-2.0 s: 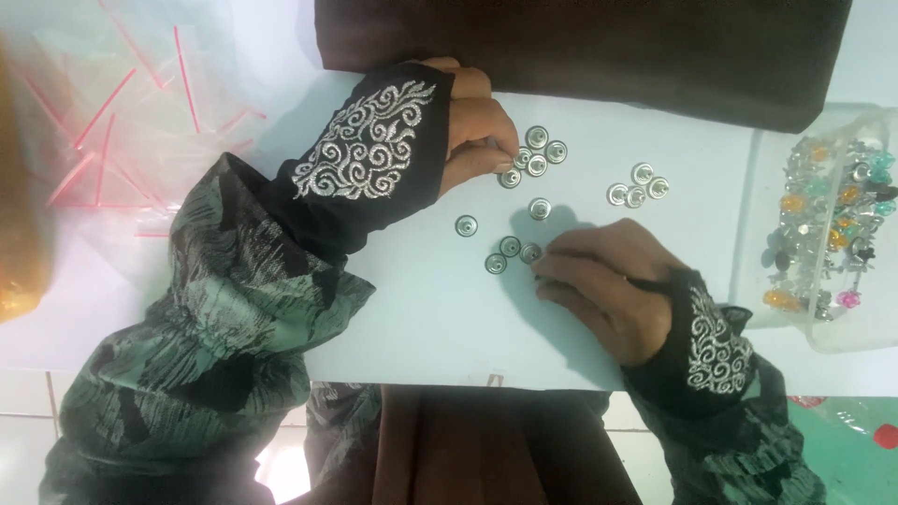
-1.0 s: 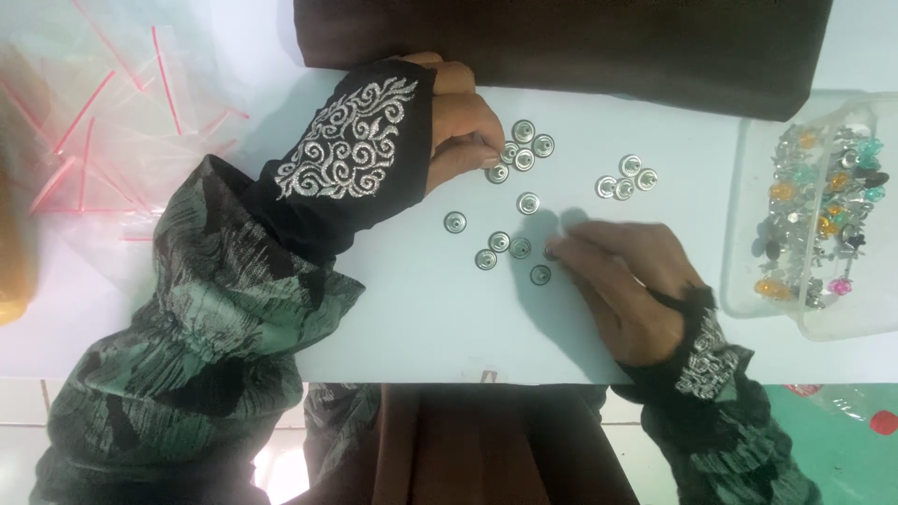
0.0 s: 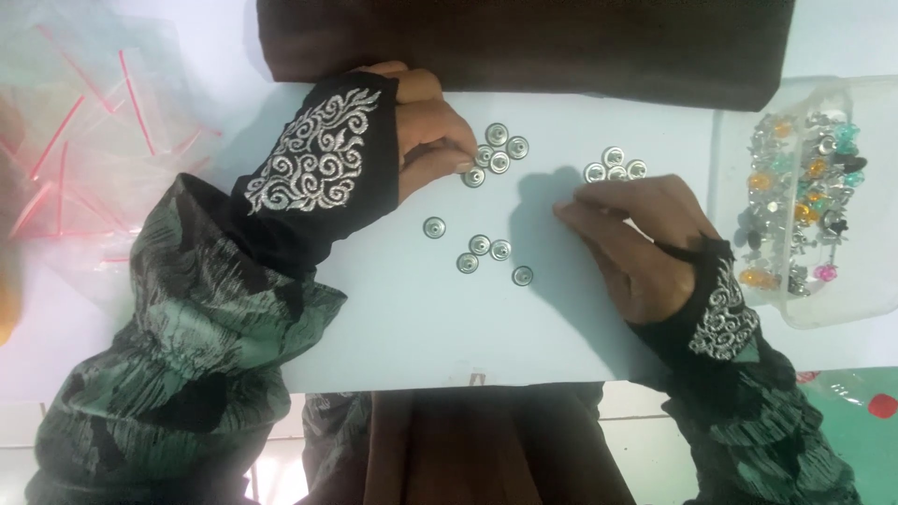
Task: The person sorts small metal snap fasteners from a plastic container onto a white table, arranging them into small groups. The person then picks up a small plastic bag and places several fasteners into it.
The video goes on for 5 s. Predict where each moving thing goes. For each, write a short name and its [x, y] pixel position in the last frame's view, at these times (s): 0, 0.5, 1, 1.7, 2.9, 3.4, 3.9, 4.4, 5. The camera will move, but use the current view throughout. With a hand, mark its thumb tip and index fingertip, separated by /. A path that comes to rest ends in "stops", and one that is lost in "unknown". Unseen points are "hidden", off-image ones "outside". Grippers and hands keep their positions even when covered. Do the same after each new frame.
silver snap fastener: [561, 210] [583, 195] [583, 195] [583, 195] [583, 195] hidden hidden hidden hidden
silver snap fastener: [501, 250] [512, 246] [549, 241] hidden hidden hidden hidden hidden hidden
silver snap fastener: [434, 227] [434, 227] [434, 227] [434, 227] [422, 216] [411, 185] [428, 195] stops
silver snap fastener: [467, 262] [467, 262] [467, 262] [467, 262] [442, 239] [438, 211] stops
silver snap fastener: [480, 244] [480, 244] [480, 244] [469, 242] [444, 210] [444, 191] stops
left hand: [475, 151]/[463, 156] [469, 151]/[453, 162] [475, 154]/[458, 158] [458, 156]/[453, 150] [426, 205]/[419, 227] [433, 220]/[429, 176] [425, 186]/[407, 165] [420, 186]/[407, 164] [413, 182]/[402, 166]
right hand: [576, 213]/[570, 194] [506, 264]/[505, 246] [558, 248]/[554, 236] [484, 253]/[480, 254] [452, 257]/[442, 237] [526, 156]/[507, 153] [504, 139]/[484, 135] [482, 164]/[467, 156] [456, 169]/[436, 160]

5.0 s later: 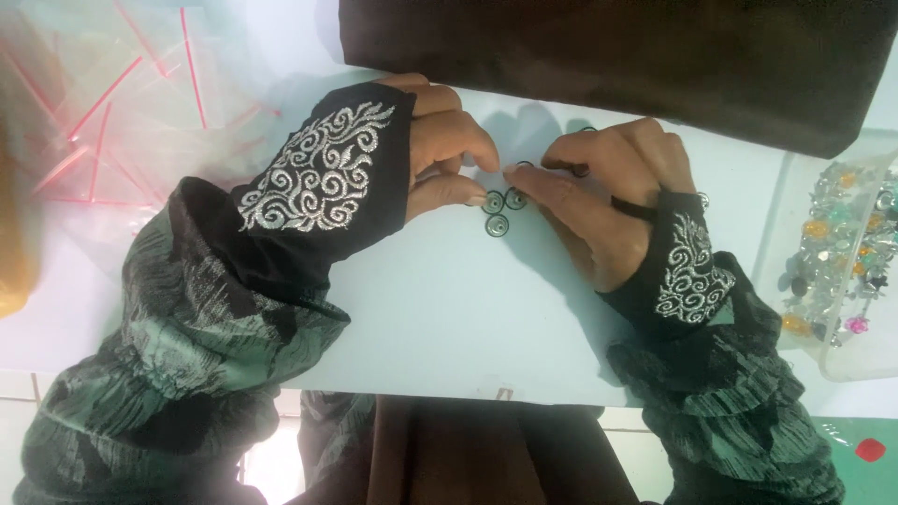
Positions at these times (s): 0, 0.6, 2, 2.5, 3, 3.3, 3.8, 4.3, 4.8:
silver snap fastener: [492, 202] [476, 193] [534, 206] stops
left hand: [490, 186]/[481, 168] [479, 185]/[471, 176] [561, 231]/[570, 235] outside [854, 243]/outside outside outside outside outside
right hand: [531, 176]/[518, 166] [509, 203]/[506, 188] outside outside [895, 295]/outside outside outside [844, 326]/[849, 262] [804, 319]/[817, 304]

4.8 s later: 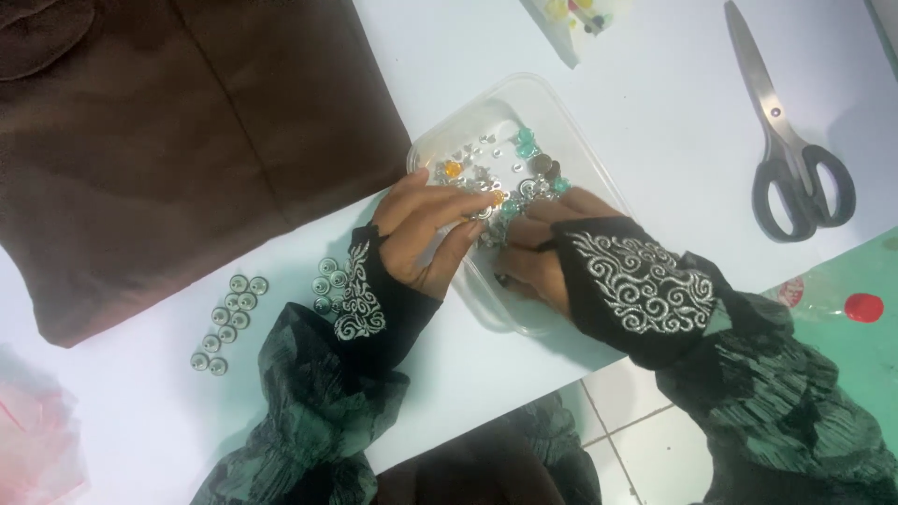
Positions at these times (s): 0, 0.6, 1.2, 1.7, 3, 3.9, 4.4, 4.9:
left hand: [473, 225]/[480, 201] [515, 273]/[519, 232] [456, 225]/[454, 212] [449, 219]/[455, 198] [430, 224]/[452, 163] [457, 220]/[457, 183] [448, 227]/[454, 183] [446, 228]/[451, 186]
right hand: [515, 288]/[513, 271] [514, 238]/[521, 268] [496, 203]/[496, 204] [460, 152]/[470, 181] [437, 222]/[449, 204] [634, 244]/[520, 166] [553, 147]/[540, 122] [535, 171]/[531, 167]

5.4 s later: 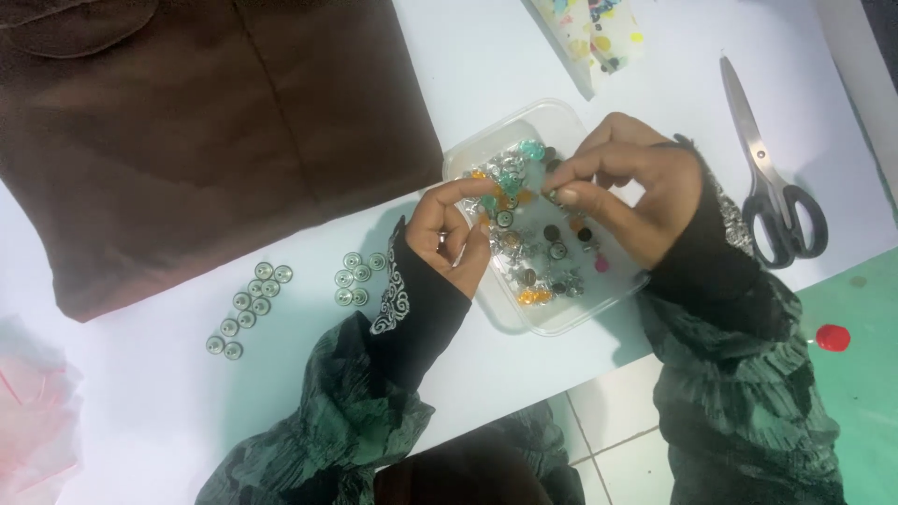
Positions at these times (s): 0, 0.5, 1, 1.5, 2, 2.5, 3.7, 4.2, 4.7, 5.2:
right hand: [560, 195]/[542, 208] [611, 202]/[585, 182] [552, 267]/[537, 257] [524, 232]/[503, 184] [616, 205]/[594, 192] [570, 222]/[566, 233] [653, 175]/[646, 148] [519, 217]/[545, 233] [610, 174]/[627, 174] [567, 197]/[587, 195]

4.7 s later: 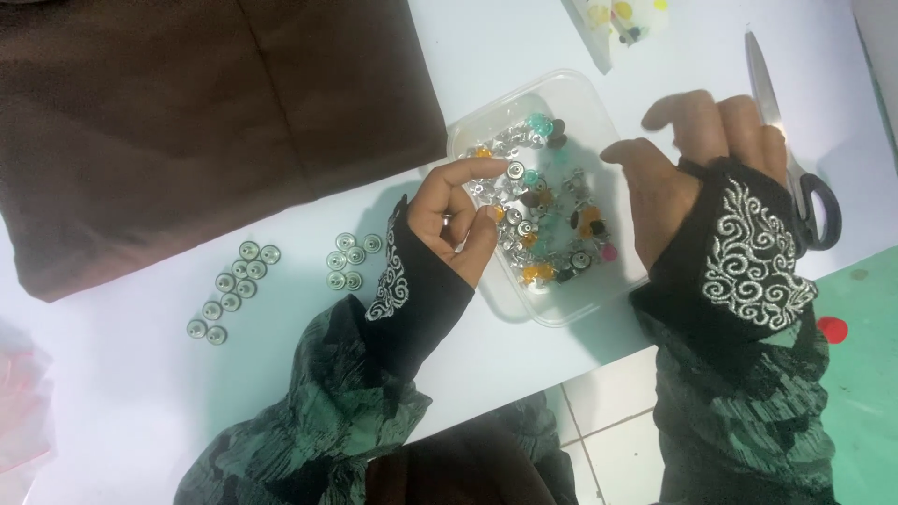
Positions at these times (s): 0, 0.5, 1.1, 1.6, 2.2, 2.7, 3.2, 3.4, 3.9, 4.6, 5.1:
left hand: [483, 209]/[501, 174] [486, 211]/[504, 174] [488, 211]/[507, 173] [483, 220]/[508, 176] [485, 216]/[508, 170] [485, 217]/[511, 175] [483, 217]/[509, 177] [489, 222]/[507, 180] [207, 343]/[191, 255] [304, 356]/[334, 357] [279, 309]/[288, 300]
right hand: [623, 159]/[640, 159] [574, 182]/[596, 180] [543, 258]/[579, 258] [592, 247]/[608, 244] [615, 229]/[566, 197] [616, 244]/[587, 241] [589, 236]/[579, 247] [570, 260]/[572, 250] [468, 391]/[450, 386] [364, 261]/[359, 254] [360, 255]/[345, 243]

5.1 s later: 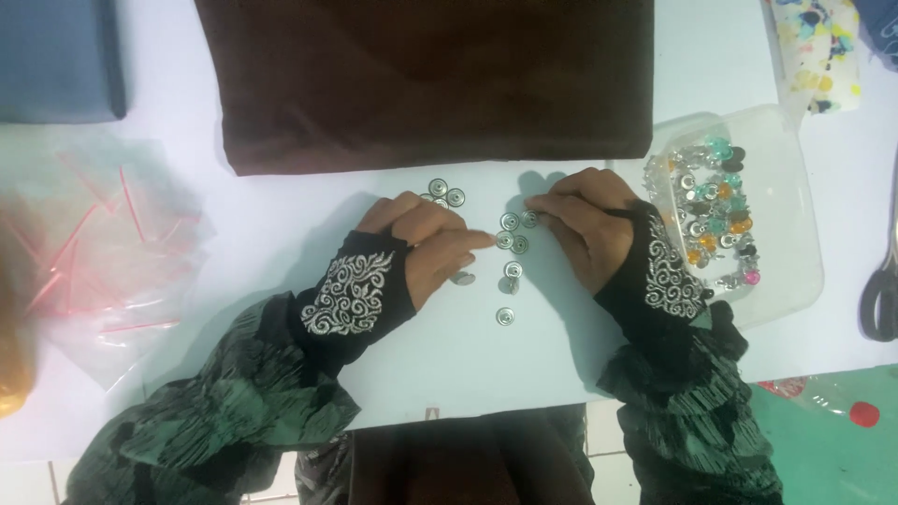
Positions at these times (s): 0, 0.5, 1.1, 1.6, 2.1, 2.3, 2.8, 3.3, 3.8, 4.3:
left hand: [459, 243]/[482, 236] [473, 279]/[479, 278] [457, 277]/[497, 279] [478, 298]/[494, 283] [491, 290]/[512, 283] [501, 293]/[493, 283] [478, 271]/[488, 276] [473, 271]/[486, 275] [474, 264]/[483, 263] [456, 247]/[485, 243]
right hand: [545, 216]/[535, 200] [557, 205]/[553, 190] [547, 219]/[531, 207] [566, 212]/[553, 196] [532, 226]/[518, 220] [517, 227]/[512, 221] [513, 243]/[511, 228] [513, 238]/[519, 227] [523, 230]/[529, 220] [523, 224]/[527, 215]

